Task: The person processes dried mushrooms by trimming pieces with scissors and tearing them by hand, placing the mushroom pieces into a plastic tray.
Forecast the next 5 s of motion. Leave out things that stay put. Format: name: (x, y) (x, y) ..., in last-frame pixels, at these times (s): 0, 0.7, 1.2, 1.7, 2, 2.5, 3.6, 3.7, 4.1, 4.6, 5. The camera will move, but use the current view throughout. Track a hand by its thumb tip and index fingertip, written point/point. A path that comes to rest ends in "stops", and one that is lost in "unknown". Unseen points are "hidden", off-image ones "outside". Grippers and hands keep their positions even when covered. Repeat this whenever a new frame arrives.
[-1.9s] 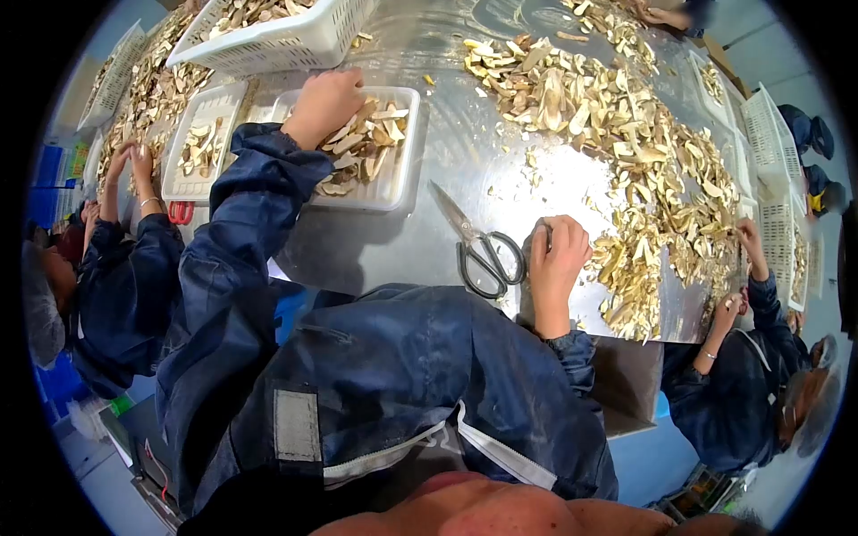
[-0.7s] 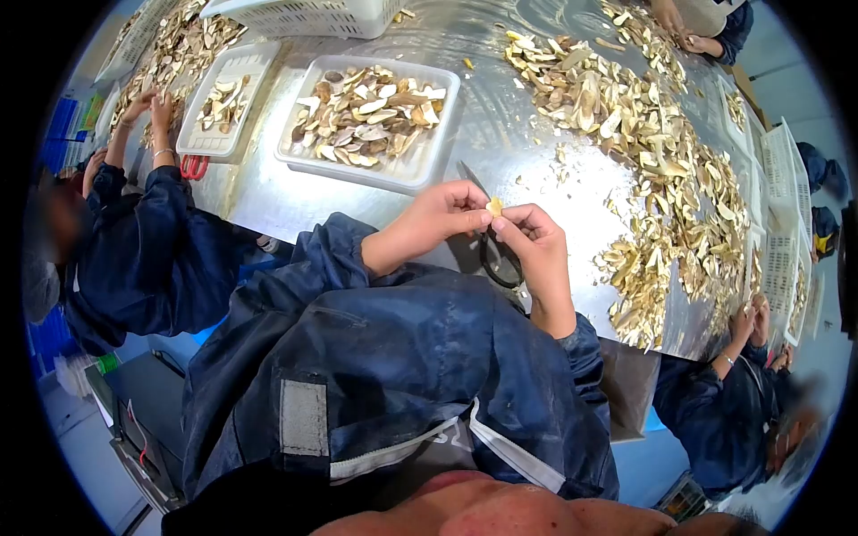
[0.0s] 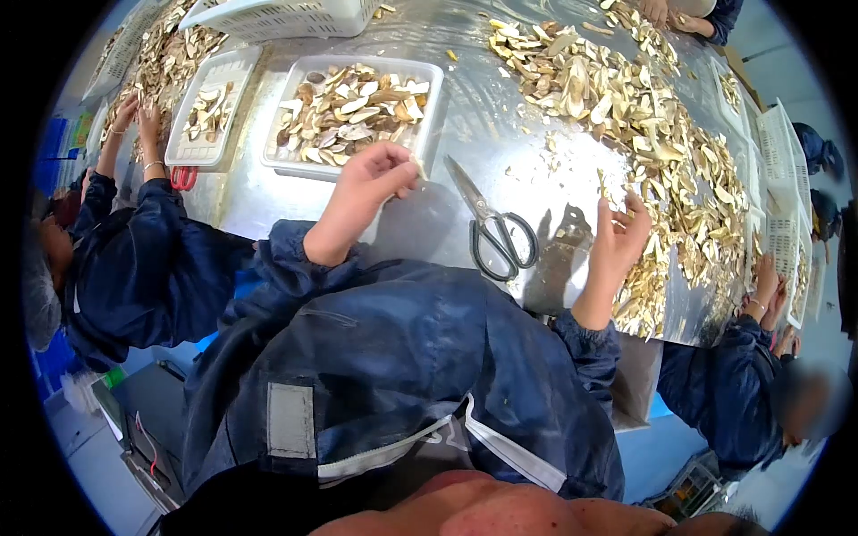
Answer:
white mushroom slice: hidden hidden (336, 132) (431, 145) (467, 165) (467, 173) hidden hidden hidden hidden hidden
heap of mushroom scraps: (643, 288) (643, 288) (643, 288) (643, 288) (643, 288) (643, 288) (647, 303) (650, 309) (648, 313) (557, 338) (557, 338)
left hand: (411, 166)/(414, 164) (353, 138)/(350, 119) (339, 140)/(339, 126) (430, 147)/(428, 125) (463, 166)/(462, 154) (470, 174)/(468, 163) (445, 214)/(455, 202) (441, 214)/(449, 204) (438, 226)/(448, 221) (443, 237)/(455, 236) (448, 246)/(457, 245)
right hand: (607, 201)/(627, 195) (506, 261)/(511, 232) (504, 254)/(517, 213) (476, 255)/(497, 228) (474, 252)/(498, 226) (482, 247)/(502, 231) (630, 226)/(637, 224) (629, 236)/(645, 233) (628, 267)/(639, 262) (646, 326)/(659, 323) (634, 228)/(649, 223)

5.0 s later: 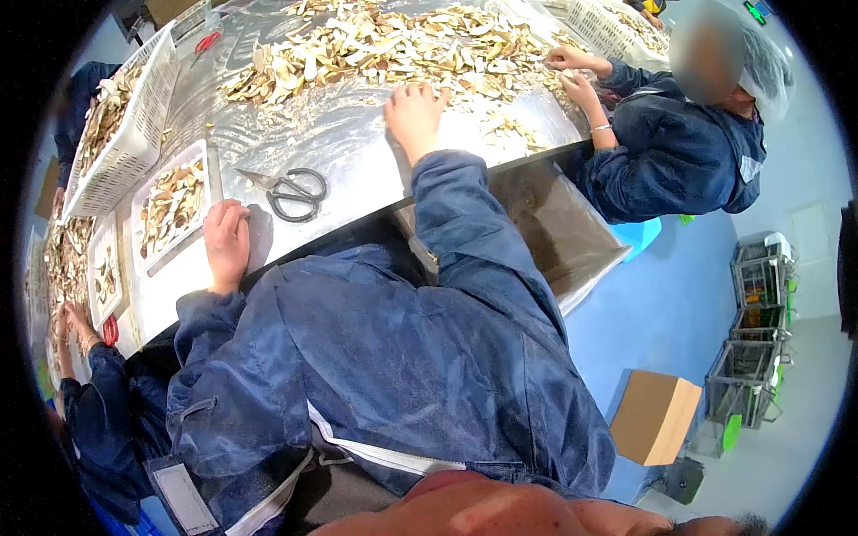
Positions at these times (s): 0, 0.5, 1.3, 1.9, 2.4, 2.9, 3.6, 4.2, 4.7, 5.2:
pile of dried mushroom slices: (302, 64) (302, 64) (302, 64) (269, 68) (280, 65) stops
few small mushroom bits: (166, 135) (166, 135) (166, 135) (166, 135) (166, 135) (180, 130) (280, 100) hidden hidden hidden
bunch of pale mushroom slices: hidden hidden hidden hidden hidden hidden hidden (270, 115) (235, 163) (236, 169)
left hand: (238, 219)/(242, 213) (242, 221)/(246, 218) (236, 213)/(238, 206) (239, 171)/(235, 165) (235, 162)/(233, 158) (239, 168)/(239, 158) (229, 163)/(232, 159) (234, 165)/(238, 160) (226, 149)/(244, 143) (237, 154)/(247, 151)
right hand: (389, 103)/(402, 91) (505, 163)/(512, 158) (418, 121)/(430, 104) (197, 117)/(192, 112) (199, 104)/(205, 90) (180, 132)/(180, 123) (274, 114)/(279, 95) (275, 117)/(278, 109) (258, 110)/(267, 104) (286, 100)/(288, 110)

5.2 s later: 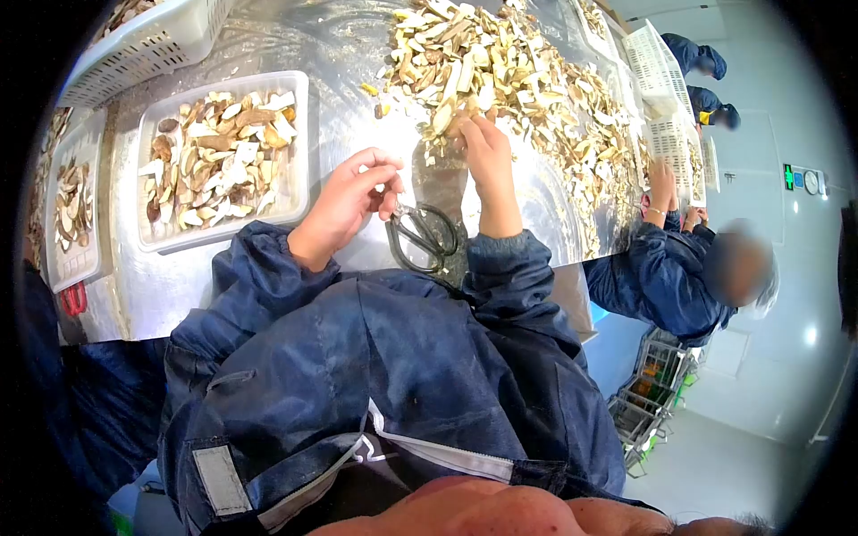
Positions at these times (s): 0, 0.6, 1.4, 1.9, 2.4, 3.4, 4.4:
bunch of pale mushroom slices: (379, 185) (386, 178) (395, 170) (394, 171) (387, 185) (368, 197) (375, 197)
brown-edged mushroom slice: hidden (410, 161) (414, 190) stops
left hand: (390, 167)/(401, 167) (382, 155)/(396, 150) (395, 168)/(400, 175) (390, 165)/(396, 160) (386, 163)/(394, 166) (374, 163)/(385, 166) (377, 161)/(397, 163)
right hand: (463, 121)/(452, 126) (423, 160)/(405, 190) (434, 131)/(453, 136) (446, 154)/(439, 156) (432, 121)/(441, 115) (473, 134)/(476, 134) (450, 156)/(455, 148)

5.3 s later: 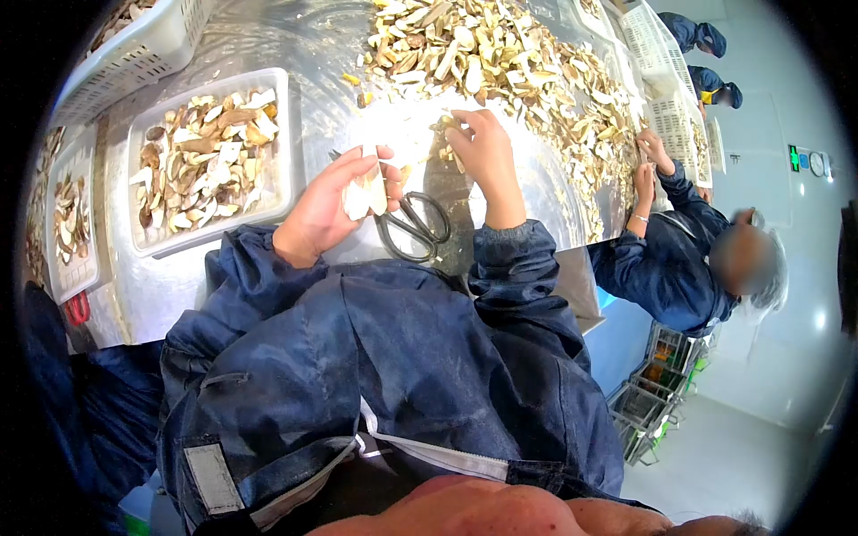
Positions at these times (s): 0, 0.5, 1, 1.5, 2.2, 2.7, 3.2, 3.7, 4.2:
bunch of pale mushroom slices: (365, 190) (359, 180) (361, 186) (358, 185) (359, 187) (354, 183) (348, 174) stops
yellow mushroom slice: (456, 125) (404, 149) (387, 161) (387, 162) (391, 168) (368, 174) hidden hidden hidden
left hand: (367, 156)/(391, 154) (373, 156)/(382, 145) (381, 163)/(389, 155) (376, 159)/(386, 152) (379, 164)/(388, 161) (365, 155)/(375, 153) (356, 149)/(366, 141) stops
right hand: (451, 127)/(456, 115) (411, 158)/(405, 154) (393, 169)/(388, 165) (396, 161)/(390, 161) (397, 156)/(392, 166) (397, 169)/(402, 156) (413, 80)/(417, 67) (421, 96)/(425, 89) (433, 109)/(429, 106)

